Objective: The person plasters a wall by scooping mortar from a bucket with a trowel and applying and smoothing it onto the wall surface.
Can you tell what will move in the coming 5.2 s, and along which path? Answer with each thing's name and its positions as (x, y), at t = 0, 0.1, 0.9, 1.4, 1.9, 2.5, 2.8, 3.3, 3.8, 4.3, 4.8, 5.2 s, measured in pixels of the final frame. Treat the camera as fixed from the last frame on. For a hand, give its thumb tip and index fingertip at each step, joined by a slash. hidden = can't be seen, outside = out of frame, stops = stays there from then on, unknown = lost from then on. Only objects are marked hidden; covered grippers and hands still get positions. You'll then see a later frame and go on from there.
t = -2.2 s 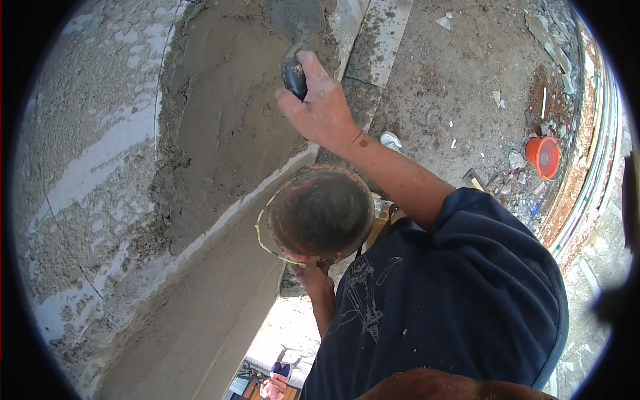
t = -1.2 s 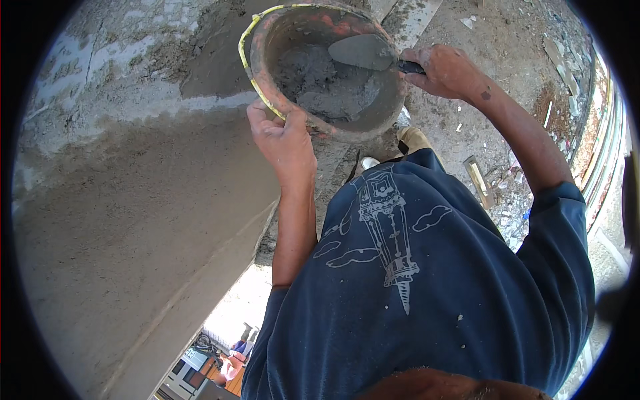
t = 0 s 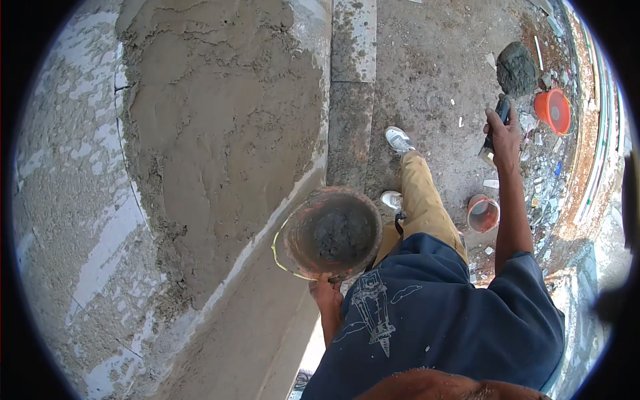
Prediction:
steel trowel with black handle: (511, 88) (494, 79) (355, 177) (339, 217) (347, 234) (350, 204) (332, 250) (358, 207) (516, 67) (242, 32) (343, 177) (319, 256)
mortar bucket with yellow handle: (331, 234) (335, 240) (337, 211) (317, 247) (310, 282) (306, 298) (311, 272) (326, 214) (341, 213) (352, 220) (341, 217) (302, 305)
left hand: (328, 271)/(320, 268) (335, 276)/(324, 272) (323, 245)/(319, 242) (285, 270)/(267, 253) (279, 304)/(261, 291) (274, 316)/(263, 309) (277, 292)/(274, 289) (291, 249)/(278, 234) (332, 246)/(324, 243) (347, 249)/(340, 246) (325, 253)/(307, 239) (282, 326)/(256, 316)
right hand: (484, 110)/(493, 99) (458, 93)/(473, 91) (384, 178)/(377, 168) (368, 210)/(354, 193) (377, 239)/(368, 217) (388, 218)/(374, 184) (364, 269)/(357, 229) (395, 234)/(377, 217) (492, 90)/(498, 77) (252, 63)/(258, 36) (376, 181)/(363, 165) (351, 247)/(341, 232)

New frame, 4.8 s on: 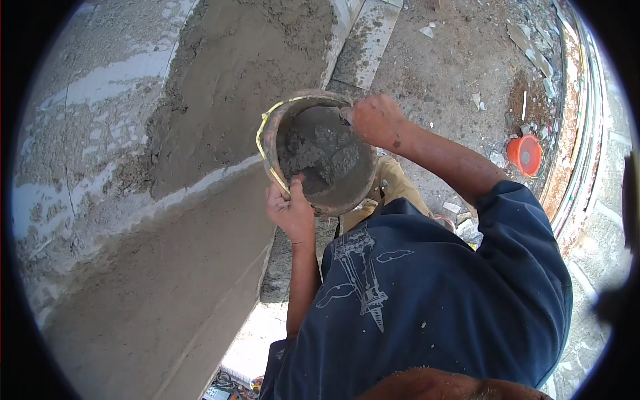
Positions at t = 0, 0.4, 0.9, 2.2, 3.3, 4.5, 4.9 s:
steel trowel with black handle: (330, 121) (300, 154) (258, 159) (261, 170) (309, 190) (395, 54) (344, 62)
mortar bucket with yellow handle: (319, 153) (278, 173) (263, 222) (262, 202) (267, 236) (320, 185) (325, 151)
left hand: (295, 183)/(282, 167) (245, 203)/(228, 175) (221, 249)/(195, 225) (223, 237)/(193, 206) (238, 253)/(233, 267) (305, 206)/(299, 202) (313, 174)/(308, 171)
right hand: (356, 130)/(348, 117) (331, 147)/(326, 136) (306, 179)/(298, 167) (299, 186)/(299, 176) (326, 203)/(328, 165) (374, 58)/(383, 60) (358, 83)/(359, 72)

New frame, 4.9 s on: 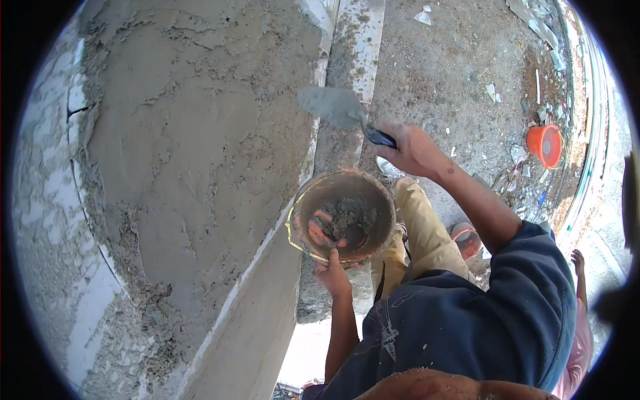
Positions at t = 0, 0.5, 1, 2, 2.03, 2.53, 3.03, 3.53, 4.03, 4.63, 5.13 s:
steel trowel with black handle: (348, 115) (327, 281) (277, 370) (282, 370) (257, 368) (291, 356) (314, 316) (323, 332) (495, 128) (368, 135) (343, 298)
mortar bucket with yellow handle: (343, 217) (318, 338) outside outside outside outside outside (297, 305) (327, 256) (338, 235) (316, 363)
left hand: (335, 250)/(329, 244) (297, 350)/(290, 340) outside outside outside outside outside (271, 334)/(256, 319) (316, 287)/(311, 285) (324, 269)/(320, 263) (285, 376)/(248, 367)
right hand: (375, 148)/(371, 125) (370, 275)/(357, 264) (316, 366)/(302, 359) (328, 370)/(302, 363) (327, 368)/(306, 358) (327, 357)/(304, 348) (364, 329)/(350, 301) (361, 348)/(341, 328) (469, 138)/(474, 133) (377, 172)/(384, 151) (389, 295)/(384, 275)

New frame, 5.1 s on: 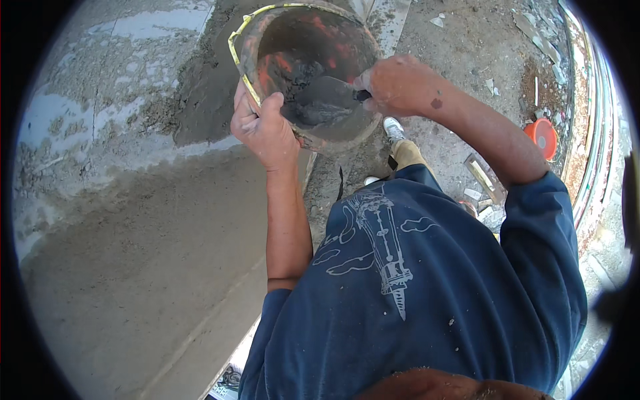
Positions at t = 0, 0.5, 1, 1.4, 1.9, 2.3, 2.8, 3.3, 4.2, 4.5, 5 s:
steel trowel with black handle: (338, 97) (281, 127) (267, 92) (285, 70) (300, 130) outside outside outside outside outside outside
mortar bucket with yellow handle: (311, 76) (246, 122) (248, 136) (254, 115) (282, 96) (280, 141) (277, 213) (297, 230) (297, 230) (299, 236) (301, 221)
left hand: (278, 93)/(262, 62) (195, 146)/(169, 109) (223, 155)/(214, 130) (223, 142)/(221, 155) (243, 116)/(238, 114) (243, 173)/(234, 162) (260, 237)/(254, 232) (284, 220)/(282, 217) (296, 244)/(296, 242) (297, 243)/(298, 241) (298, 236)/(300, 236)
right hand: (374, 94)/(370, 81) (325, 100)/(314, 90) (307, 101)/(302, 88) (321, 81)/(321, 74) (325, 143)/(319, 139) (441, 25)/outside outside outside outside outside outside

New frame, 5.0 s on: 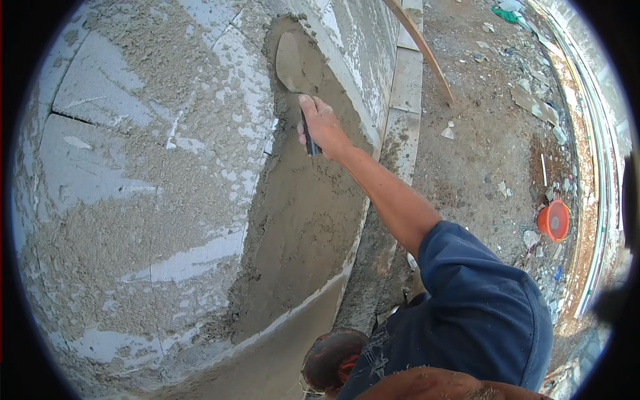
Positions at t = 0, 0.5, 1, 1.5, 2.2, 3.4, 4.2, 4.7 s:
steel trowel with black handle: (300, 82) (330, 126) (294, 67) (326, 113) hidden (441, 146) (411, 122) (378, 140)
mortar bucket with yellow handle: (335, 361) (333, 357) (344, 368) (342, 351) (378, 352) (369, 382) stops
left hand: (333, 373)/(335, 372) (335, 375)/(338, 374) (340, 374)/(343, 373) (342, 376)/(343, 376) (396, 373)/(394, 375) (528, 225)/(526, 228) (503, 163)/(503, 165) (492, 127)/(503, 146)
right hand: (304, 96)/(304, 109) (332, 133)/(320, 149) (300, 75)/(294, 95) (327, 123)/(319, 138) (493, 198)/(501, 191) (450, 146)/(453, 136) (420, 120)/(411, 121) (389, 134)/(381, 134)

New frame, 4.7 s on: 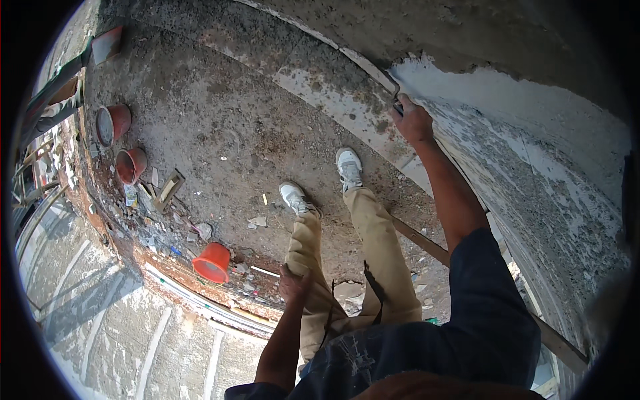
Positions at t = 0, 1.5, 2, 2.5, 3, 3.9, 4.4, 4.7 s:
steel trowel with black handle: (391, 88) (436, 101) (354, 53) (356, 18) (353, 30) (364, 36) (419, 37) (388, 105)
left hand: (312, 268)/(286, 264) (308, 252)/(286, 248) (308, 256)/(287, 250) (309, 254)/(289, 251) (313, 254)/(292, 252) (304, 248)/(285, 247) (303, 248)/(286, 247) (299, 251)/(282, 248)
right hand: (391, 110)/(400, 99) (414, 135)/(424, 121) (356, 78)/(366, 68) (360, 58)/(380, 38) (344, 63)/(360, 46) (365, 71)/(380, 56) (409, 100)/(415, 85) (384, 120)/(391, 108)

